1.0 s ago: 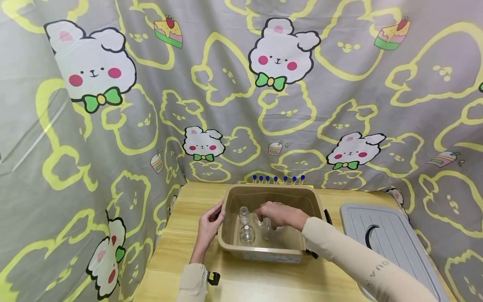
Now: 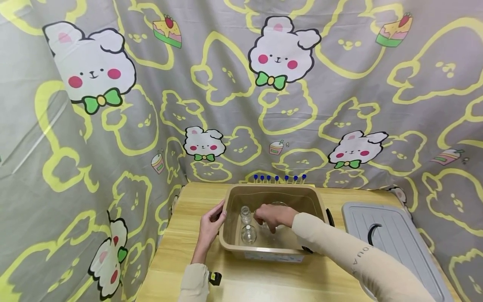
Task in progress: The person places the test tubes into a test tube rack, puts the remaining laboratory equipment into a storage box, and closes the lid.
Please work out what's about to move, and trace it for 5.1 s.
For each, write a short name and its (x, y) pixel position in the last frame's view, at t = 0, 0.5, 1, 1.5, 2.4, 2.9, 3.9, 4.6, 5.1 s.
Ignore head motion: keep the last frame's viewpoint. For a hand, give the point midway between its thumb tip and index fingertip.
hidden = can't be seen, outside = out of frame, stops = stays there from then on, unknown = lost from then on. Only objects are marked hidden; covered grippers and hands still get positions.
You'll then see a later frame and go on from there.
right hand: (269, 230) (265, 230) (268, 221) (290, 203) (370, 217) (373, 230) (378, 246) stops

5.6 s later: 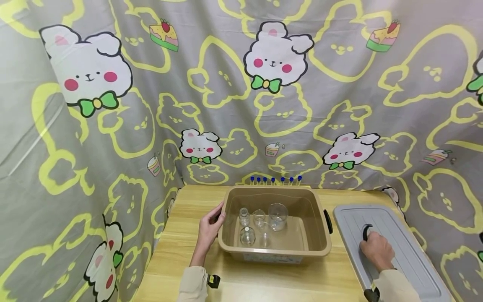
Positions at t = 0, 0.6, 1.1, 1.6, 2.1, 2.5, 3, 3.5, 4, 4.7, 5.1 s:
gray storage box lid with black handle: (386, 252) (389, 241) (390, 228) (391, 217) (389, 198) (377, 188) (352, 187) (325, 196) (306, 204) (287, 213) (281, 215)
right hand: (372, 247) (373, 238) (374, 227) (370, 219) (373, 204) (365, 199) (346, 200) (326, 208) (306, 215) (289, 222) (283, 225)

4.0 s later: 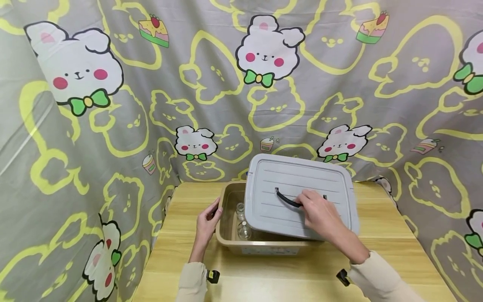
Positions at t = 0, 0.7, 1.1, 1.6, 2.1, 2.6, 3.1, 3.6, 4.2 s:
gray storage box lid with black handle: (300, 197) (282, 206) (276, 208) (272, 212) stops
right hand: (301, 207) (285, 215) (279, 218) (273, 221) (271, 220) (268, 222) (302, 195) (325, 203) (320, 209)

